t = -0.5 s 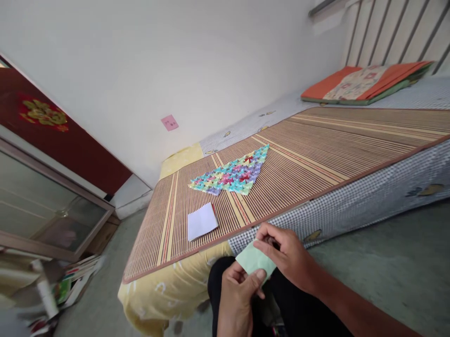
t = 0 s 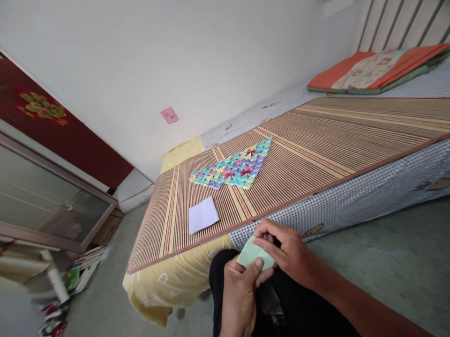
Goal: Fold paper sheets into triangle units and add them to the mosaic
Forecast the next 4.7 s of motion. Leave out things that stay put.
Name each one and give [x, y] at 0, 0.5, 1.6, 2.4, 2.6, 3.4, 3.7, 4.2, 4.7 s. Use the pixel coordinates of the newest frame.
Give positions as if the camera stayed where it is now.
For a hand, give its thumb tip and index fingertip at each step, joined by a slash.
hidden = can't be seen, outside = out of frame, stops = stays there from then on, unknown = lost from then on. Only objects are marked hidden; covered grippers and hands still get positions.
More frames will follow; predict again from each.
light green paper sheet: [255, 255] [246, 250] [238, 243] [241, 244] [242, 247] [253, 246] [248, 246] [248, 246] [243, 239]
left hand: [263, 255]/[264, 249] [253, 252]/[258, 252] [242, 253]/[238, 253] [246, 247]/[242, 236] [247, 247]/[239, 229] [243, 249]/[247, 260] [241, 246]/[241, 258] [245, 245]/[245, 248] [239, 245]/[237, 242]
right hand: [257, 238]/[258, 241] [260, 245]/[255, 247] [256, 260]/[250, 265] [250, 239]/[246, 241] [253, 241]/[249, 244] [246, 250]/[249, 252] [251, 243]/[253, 249] stops

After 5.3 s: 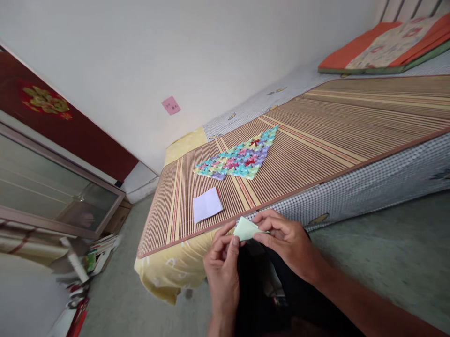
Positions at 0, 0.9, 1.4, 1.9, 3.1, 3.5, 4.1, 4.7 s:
light green paper sheet: [246, 229] [252, 238] [251, 240] [251, 242] [251, 242] [250, 244] [245, 239] [253, 253]
left hand: [238, 236]/[243, 240] [243, 242]/[242, 249] [249, 241]/[245, 239] [249, 241]/[242, 238] [244, 241]/[253, 251] [250, 243]/[250, 256] [246, 244]/[245, 250] [253, 246]/[253, 254]
right hand: [254, 233]/[259, 240] [258, 237]/[267, 246] [260, 238]/[265, 246] [259, 233]/[256, 225] [254, 229]/[259, 241] [249, 234]/[254, 243] [250, 240]/[262, 253] [256, 232]/[269, 245]

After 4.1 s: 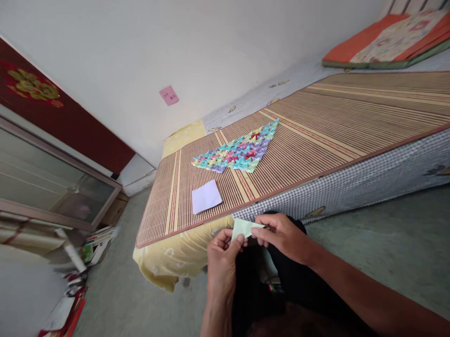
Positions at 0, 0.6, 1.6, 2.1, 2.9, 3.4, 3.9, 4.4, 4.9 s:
light green paper sheet: [245, 228] [253, 241] [243, 235] [250, 234] [251, 233] [249, 232] [254, 236] [256, 243] [241, 233]
left hand: [245, 233]/[244, 239] [253, 235]/[252, 243] [238, 229]/[238, 237] [246, 228]/[246, 230] [246, 233]/[247, 233] [251, 236]/[253, 233] [256, 235]/[246, 232] [255, 233]/[258, 243] [242, 227]/[241, 231]
right hand: [250, 230]/[261, 242] [256, 222]/[269, 234] [252, 248]/[260, 259] [253, 235]/[257, 239] [255, 226]/[247, 227] [259, 230]/[250, 232] [250, 221]/[253, 231] [246, 222]/[251, 235] [253, 234]/[243, 225]

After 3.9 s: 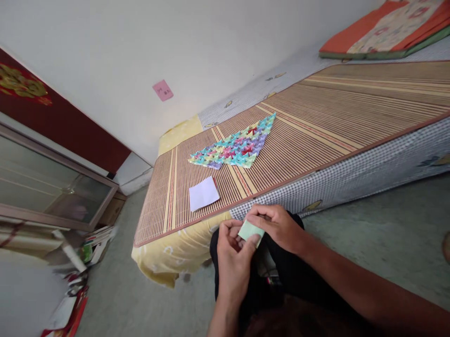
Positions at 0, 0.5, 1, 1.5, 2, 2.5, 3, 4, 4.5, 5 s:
light green paper sheet: [251, 232] [253, 240] [239, 230] [241, 233] [248, 232] [244, 226] [252, 232] [253, 234] [254, 232] [258, 236]
left hand: [253, 232]/[244, 229] [252, 230]/[256, 239] [240, 224]/[238, 228] [239, 223]/[240, 226] [239, 226]/[238, 222] [236, 225]/[236, 224] [244, 229]/[247, 220] [245, 232]/[251, 229] [243, 234]/[253, 234] [247, 232]/[253, 243]
right hand: [247, 217]/[250, 228] [243, 219]/[248, 231] [250, 230]/[240, 221] [248, 236]/[237, 226] [250, 221]/[247, 224] [251, 224]/[252, 226] [250, 225]/[253, 233] [248, 224]/[249, 229] [246, 226]/[247, 232] [248, 229]/[246, 227]

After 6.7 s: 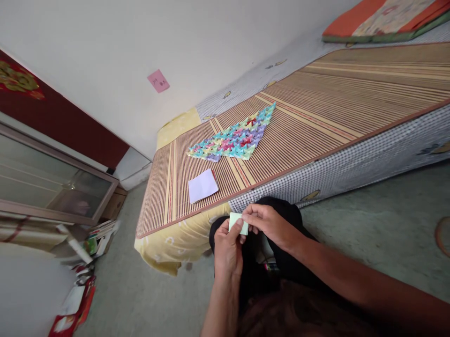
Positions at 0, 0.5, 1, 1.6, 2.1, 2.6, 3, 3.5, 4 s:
left hand: [244, 218]/[244, 224] [238, 217]/[238, 221] [242, 220]/[237, 225] [234, 219]/[227, 212] [233, 223]/[231, 217] [232, 222]/[231, 220] [229, 220]/[231, 225] [231, 221]/[231, 219] [230, 221]/[228, 227]
right hand: [241, 218]/[246, 222] [241, 212]/[246, 218] [239, 216]/[246, 222] [242, 214]/[245, 212] [242, 227]/[242, 219] [243, 216]/[243, 217] [243, 219]/[243, 221] [244, 220]/[248, 226] [244, 220]/[249, 226]

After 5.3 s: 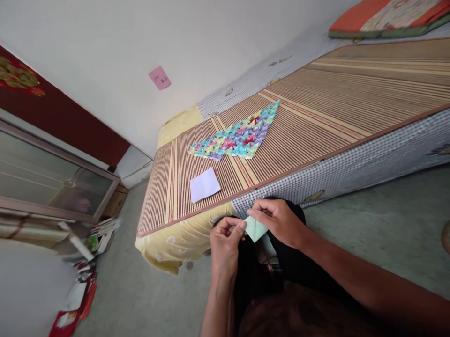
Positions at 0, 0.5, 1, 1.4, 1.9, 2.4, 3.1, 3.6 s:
light green paper sheet: [255, 228] [242, 212] [240, 211] [239, 216] [238, 213] [239, 214] [241, 222] [249, 226]
left hand: [246, 220]/[245, 227] [237, 217]/[237, 224] [240, 216]/[233, 207] [235, 220]/[234, 218] [230, 218]/[235, 219] [231, 218]/[234, 223] [238, 215]/[238, 219] [244, 218]/[242, 225]
right hand: [247, 209]/[262, 223] [242, 221]/[250, 228] [251, 210]/[250, 219] [250, 218]/[244, 218] [248, 217]/[251, 223] [246, 216]/[252, 221] [247, 218]/[251, 220] [246, 209]/[255, 219]

